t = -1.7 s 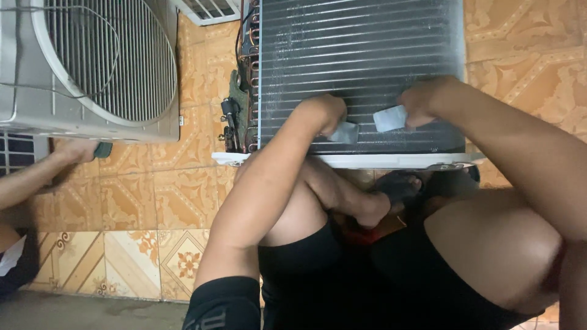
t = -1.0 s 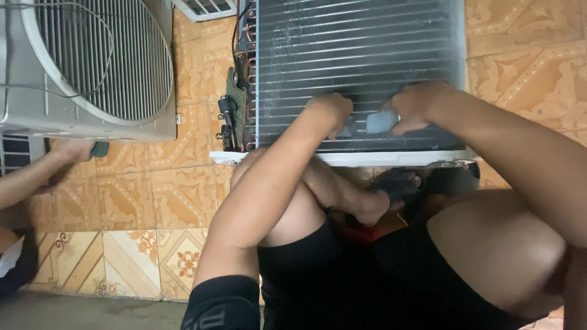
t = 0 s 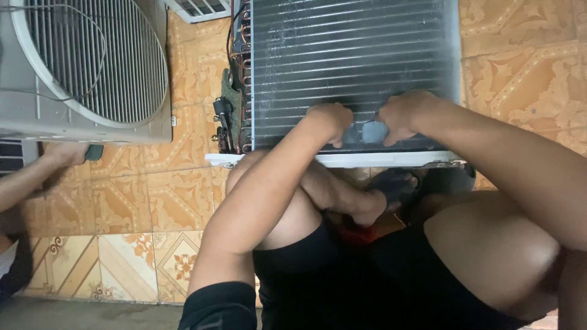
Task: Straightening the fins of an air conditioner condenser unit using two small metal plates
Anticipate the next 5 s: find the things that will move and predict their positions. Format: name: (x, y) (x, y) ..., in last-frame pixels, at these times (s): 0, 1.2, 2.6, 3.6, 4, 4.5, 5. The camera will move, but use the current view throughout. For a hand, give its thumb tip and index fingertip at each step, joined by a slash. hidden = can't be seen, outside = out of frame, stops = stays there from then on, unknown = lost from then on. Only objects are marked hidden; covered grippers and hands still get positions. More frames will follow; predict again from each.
small gray metal plate: (349, 134) (351, 133) (352, 133) (352, 131) (352, 129) (351, 125) (345, 109)
gray metal plate with white band: (376, 131) (373, 130) (373, 129) (372, 128) (374, 125) (373, 121) (381, 100)
left hand: (335, 141)/(337, 131) (339, 143)/(338, 133) (342, 141)/(340, 131) (341, 137)/(340, 130) (339, 133)/(337, 127) (338, 132)/(336, 126) (336, 122)/(330, 114)
right hand: (382, 140)/(390, 128) (379, 134)/(389, 131) (381, 140)/(392, 129) (379, 134)/(395, 134) (380, 132)/(393, 129) (380, 127)/(394, 127) (388, 108)/(408, 112)

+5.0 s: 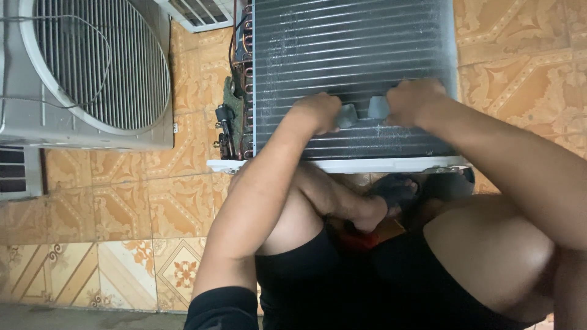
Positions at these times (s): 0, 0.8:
left hand: (336, 128)/(330, 121) (347, 124)/(335, 116)

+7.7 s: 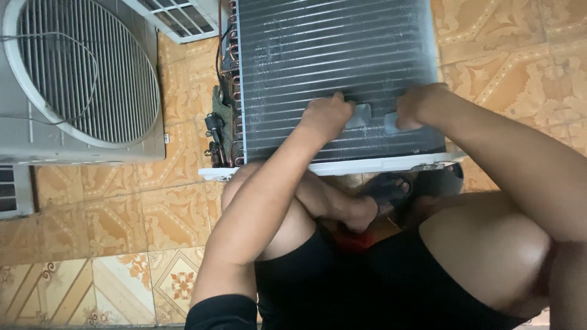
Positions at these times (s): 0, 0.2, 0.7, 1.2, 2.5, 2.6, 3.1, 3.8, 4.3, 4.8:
small gray metal plate: (358, 116) (360, 122) (351, 132) (353, 128) (356, 127) (357, 118) (321, 95) (375, 47) (367, 67) (366, 68)
gray metal plate with white band: (393, 122) (392, 122) (392, 122) (377, 120) (379, 123) (386, 120) (418, 101) (429, 88) (422, 67) (416, 76)
left hand: (342, 126)/(342, 115) (343, 133)/(344, 122) (337, 137)/(334, 131) (338, 135)/(335, 125) (339, 133)/(335, 128) (338, 126)/(338, 117) (318, 101)/(317, 93) (370, 37)/(360, 32) (363, 62)/(369, 57) (366, 86)/(375, 56)
right hand: (399, 117)/(417, 120) (400, 116)/(418, 121) (399, 117)/(417, 121) (383, 115)/(401, 120) (382, 120)/(397, 122) (391, 123)/(403, 119) (446, 101)/(432, 97) (437, 81)/(429, 64) (426, 67)/(438, 59) (405, 77)/(404, 64)

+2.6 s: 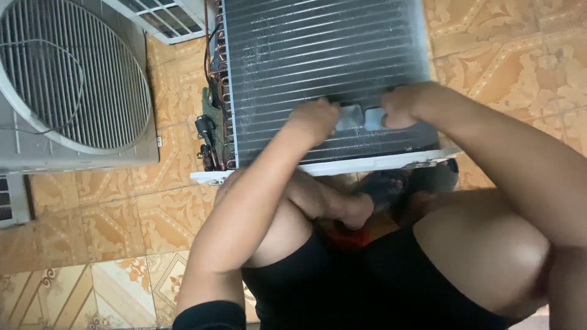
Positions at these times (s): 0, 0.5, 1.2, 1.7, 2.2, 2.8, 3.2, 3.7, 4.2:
small gray metal plate: (348, 117) (309, 96) (362, 45) (355, 65) (354, 66) (364, 66) (353, 74) (353, 83) (358, 86)
gray metal plate with white band: (376, 118) (407, 98) (419, 84) (412, 63) (406, 72) (407, 79) (420, 77) (408, 82) (408, 83)
left hand: (329, 126)/(328, 117) (305, 103)/(305, 94) (356, 35)/(345, 30) (351, 60)/(357, 55) (355, 85)/(363, 53) (367, 72)/(362, 62) (363, 77)/(358, 75) (361, 87)/(365, 75) (366, 89)/(371, 82)
right hand: (381, 121)/(394, 117) (435, 97)/(422, 94) (426, 77)/(418, 59) (415, 63)/(428, 54) (395, 74)/(393, 61) (388, 77)/(390, 65) (399, 76)/(400, 64) (392, 79)/(391, 70) (391, 79)/(389, 69)

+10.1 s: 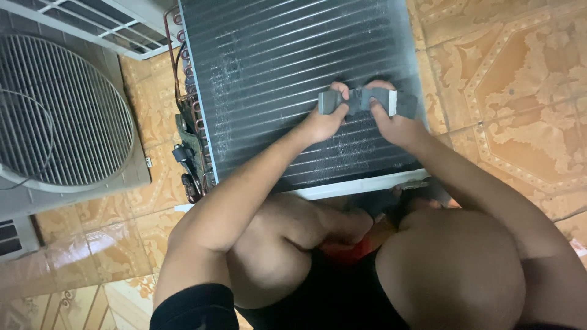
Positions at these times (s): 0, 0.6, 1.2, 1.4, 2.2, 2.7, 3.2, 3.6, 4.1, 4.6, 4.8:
small gray metal plate: (336, 102) (337, 101) (338, 95) (337, 95) (326, 86) (324, 95) (327, 104) (332, 110) (333, 110) (337, 110) (338, 110)
gray metal plate with white band: (390, 102) (390, 102) (385, 99) (391, 97) (397, 96) (397, 101) (384, 107) stops
left hand: (345, 105)/(349, 97) (345, 104)/(350, 96) (349, 102)/(353, 96) (348, 102)/(353, 96) (338, 87)/(342, 79) (336, 104)/(341, 92) (342, 113)/(344, 119) (338, 121)/(345, 108) (340, 121)/(345, 107) (343, 121)/(346, 107) (345, 121)/(347, 107)
right hand: (373, 98)/(367, 89) (372, 98)/(368, 87) (371, 98)/(365, 89) (373, 97)/(366, 88) (376, 95)/(370, 85) (370, 101)/(369, 81) (367, 107)/(364, 98) stops

